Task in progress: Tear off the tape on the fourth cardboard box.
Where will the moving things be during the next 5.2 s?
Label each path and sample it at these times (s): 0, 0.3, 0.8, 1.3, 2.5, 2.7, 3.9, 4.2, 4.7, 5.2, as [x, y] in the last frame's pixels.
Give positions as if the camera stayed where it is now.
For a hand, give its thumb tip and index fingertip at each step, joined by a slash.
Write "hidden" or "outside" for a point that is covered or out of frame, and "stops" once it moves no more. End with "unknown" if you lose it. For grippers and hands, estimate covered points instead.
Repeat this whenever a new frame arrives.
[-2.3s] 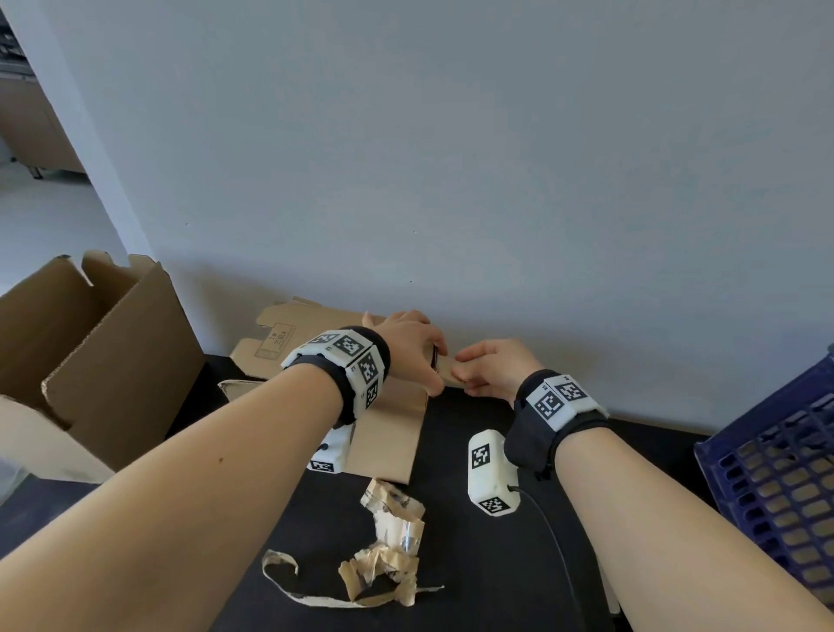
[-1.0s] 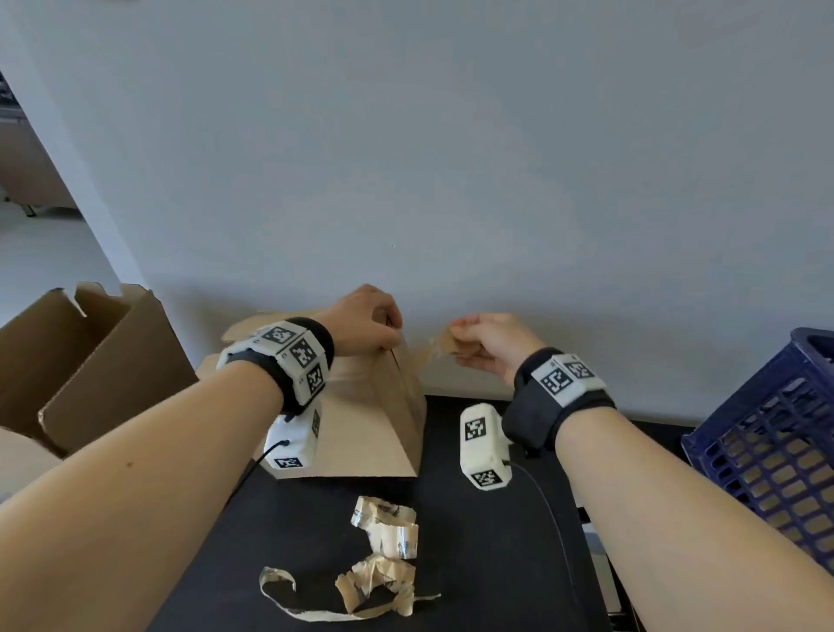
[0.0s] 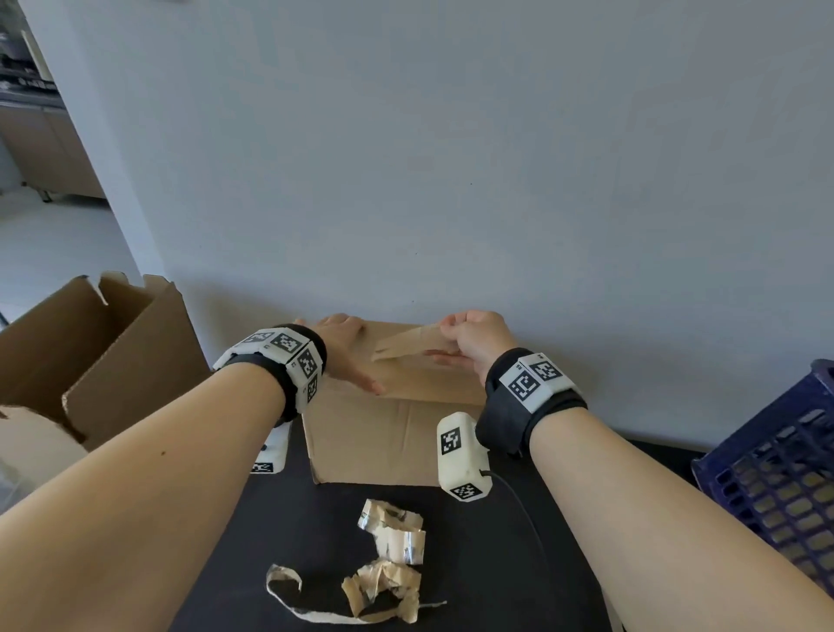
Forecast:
brown cardboard box: [388, 407] [400, 408] [402, 401] [416, 423] [418, 419] [420, 419] [419, 415] [423, 418] [413, 402] [413, 402]
strip of brown packing tape: [410, 341] [430, 338] [540, 347] [515, 353] [549, 372] [550, 377] [588, 429] [594, 444] [488, 468] [432, 493]
left hand: [384, 390]/[368, 321] [387, 414]/[407, 324] [379, 412]/[400, 325] [494, 405]/[489, 325] [488, 409]/[498, 332] [494, 410]/[503, 333] [488, 406]/[504, 337] [494, 410]/[505, 334] [480, 354]/[471, 322] [383, 352]/[384, 335]
right hand: [440, 327]/[443, 328] [459, 323]/[457, 323] [625, 342]/[625, 339] [563, 335]/[548, 332] [555, 366]/[567, 370] [566, 371]/[572, 376] [628, 443]/[633, 458] [600, 417]/[598, 402] [497, 447]/[506, 445] [442, 463]/[435, 445]

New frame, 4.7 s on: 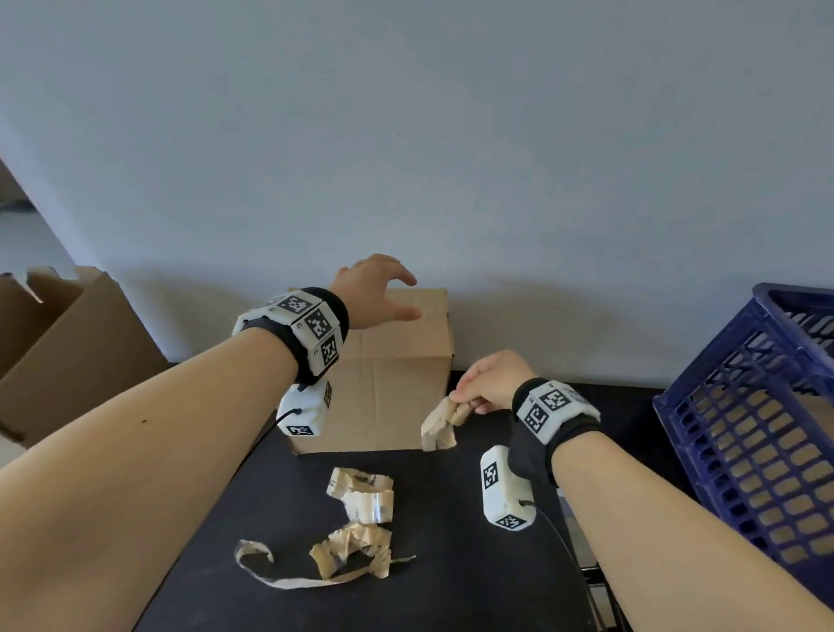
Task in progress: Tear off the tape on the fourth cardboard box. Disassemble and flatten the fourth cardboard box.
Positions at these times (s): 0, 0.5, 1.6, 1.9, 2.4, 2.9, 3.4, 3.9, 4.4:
brown cardboard box: [378, 371] [378, 371] [383, 369] [381, 370] [379, 367] [373, 373] [362, 378] [380, 349] [374, 321]
strip of brown packing tape: [443, 421] [397, 450] [425, 487] stops
left hand: [423, 308]/[415, 279] [322, 316]/[324, 300] [277, 314]/[276, 308] [279, 306]/[286, 319] [306, 313]/[294, 318] [297, 352]/[279, 305] [263, 307]/[240, 335] [254, 253]/[241, 285] [263, 275]/[223, 230]
right hand: [451, 400]/[459, 397] [397, 421]/[390, 405] [460, 339]/[459, 337] [451, 328]/[440, 335] [436, 310]/[444, 321] [438, 363]/[409, 333] [384, 356]/[431, 287] [383, 333]/[446, 339] [436, 311]/[425, 317]

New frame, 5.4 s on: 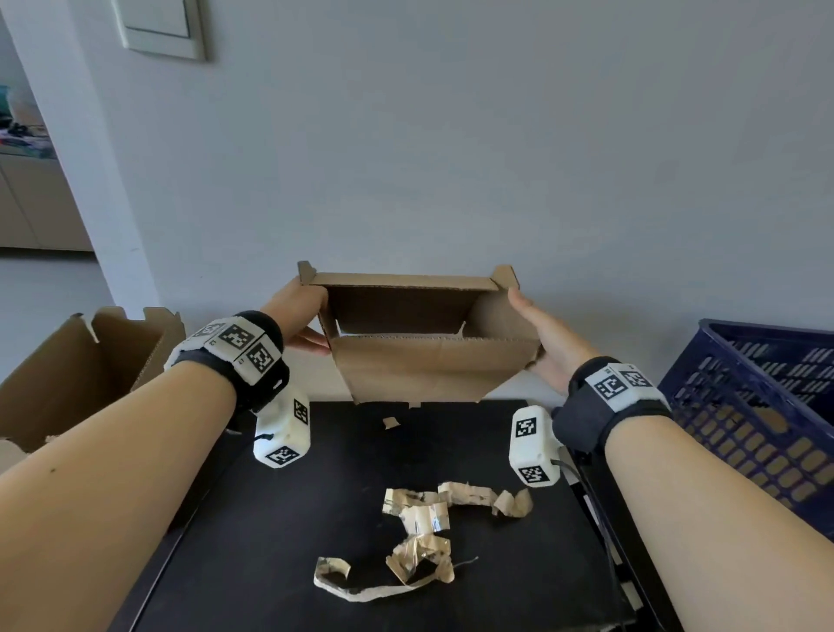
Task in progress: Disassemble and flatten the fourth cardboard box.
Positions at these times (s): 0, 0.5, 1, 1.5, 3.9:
brown cardboard box: [417, 341] [415, 349] [455, 337] [478, 299] outside
left hand: [321, 312]/[338, 298] [310, 274]/[302, 278] [369, 299]/[332, 306] [380, 250]/[358, 283] [791, 410]/[760, 397]
right hand: [497, 288]/[496, 304] [505, 350]/[511, 339] [571, 302]/[579, 298] [581, 323]/[597, 325] outside

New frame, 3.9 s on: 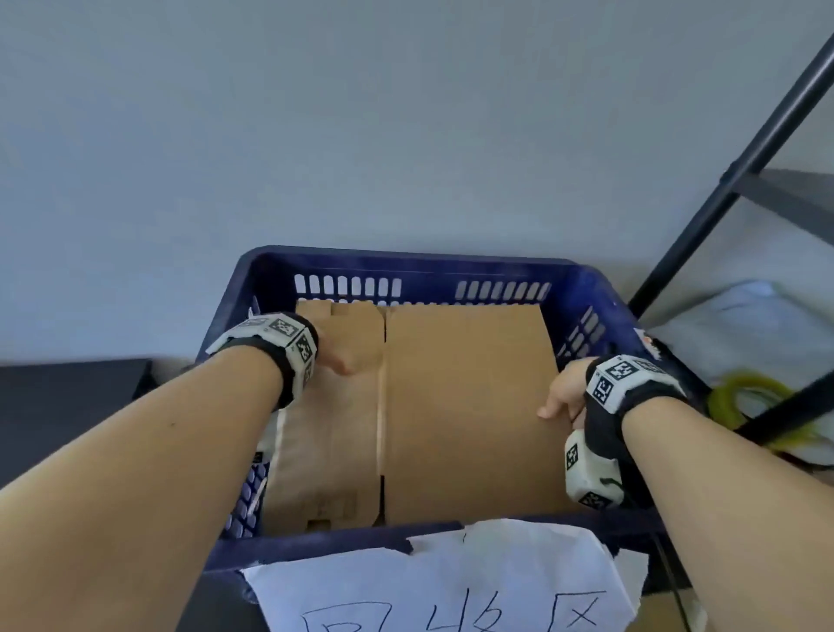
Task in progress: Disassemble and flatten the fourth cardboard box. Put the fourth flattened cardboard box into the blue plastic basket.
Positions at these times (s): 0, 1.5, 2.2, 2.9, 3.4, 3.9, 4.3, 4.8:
brown cardboard box: [424, 414] [419, 451] [410, 452] [393, 428] [393, 428] hidden hidden hidden
left hand: [340, 374]/[323, 355] [363, 403]/[305, 364] [350, 401]/[298, 369] [346, 314]/[315, 295] [173, 265]/[142, 223] outside outside outside
right hand: [540, 407]/[564, 397] [492, 397]/[505, 384] [482, 411]/[505, 403] [450, 323]/[459, 308] [259, 268]/[264, 246] outside outside outside

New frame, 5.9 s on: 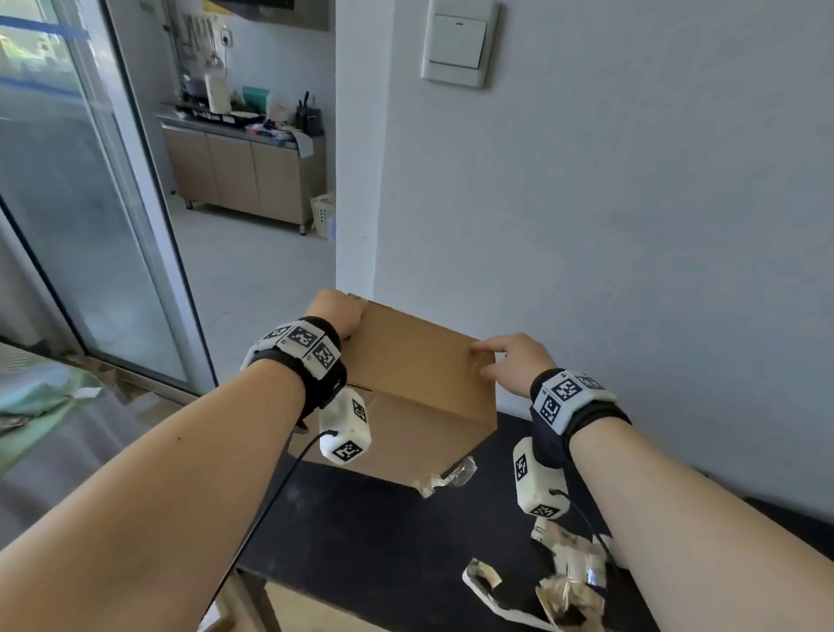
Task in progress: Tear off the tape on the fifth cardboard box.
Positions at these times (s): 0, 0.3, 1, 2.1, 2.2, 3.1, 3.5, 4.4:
brown cardboard box with notched flaps: [404, 391] [397, 405] [398, 417] stops
left hand: [361, 301]/[354, 315] [345, 321]/[345, 335] [427, 348]/[415, 329] [418, 346]/[418, 332] stops
right hand: [490, 369]/[468, 346] [469, 375]/[461, 355] [441, 370]/[439, 358] [434, 357]/[438, 367] [436, 354]/[434, 351] [437, 348]/[431, 348] [437, 344]/[431, 346] [433, 365]/[437, 366]

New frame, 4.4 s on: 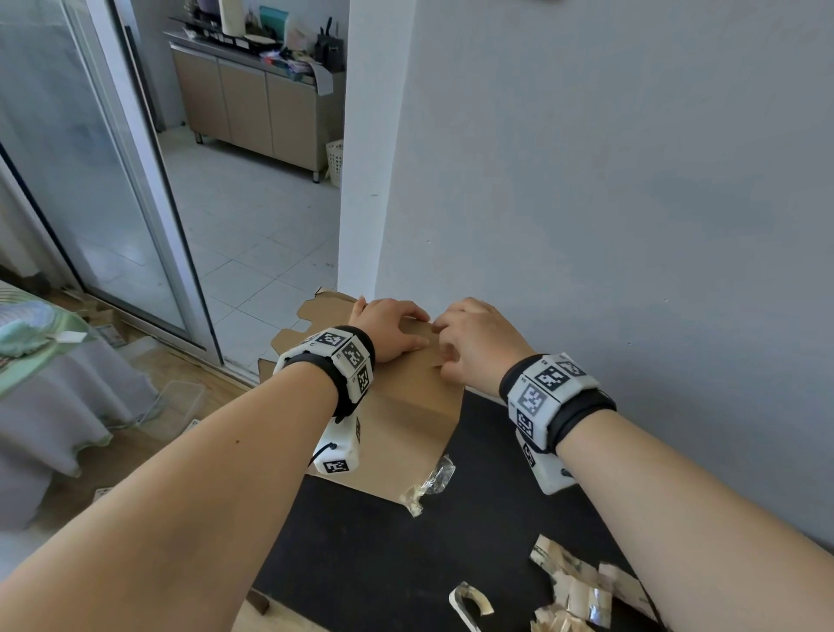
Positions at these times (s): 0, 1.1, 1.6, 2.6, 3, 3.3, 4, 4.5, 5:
brown cardboard box with notched flaps: [391, 404] [392, 405] [400, 406] [407, 413] [434, 371] [452, 408] [478, 413] [487, 416] [500, 420]
strip of clear and brown packing tape: hidden [474, 381] [475, 390] [479, 392] [482, 286] [477, 318] [536, 358] [615, 401] [555, 383]
left hand: [424, 335]/[429, 317] [425, 334]/[427, 316] [450, 343]/[469, 321] [466, 371]/[477, 358] [461, 323]/[473, 274] [472, 393]/[468, 306] [469, 404]/[466, 319] [476, 406]/[492, 325] [536, 431]/[542, 341]
right hand: [440, 363]/[446, 364] [481, 383]/[472, 367] [479, 388]/[465, 378] [508, 387]/[510, 386] [504, 271]/[497, 271] [500, 299]/[496, 302] [598, 358]/[598, 357] [705, 399]/[696, 391] [556, 381]/[572, 377]

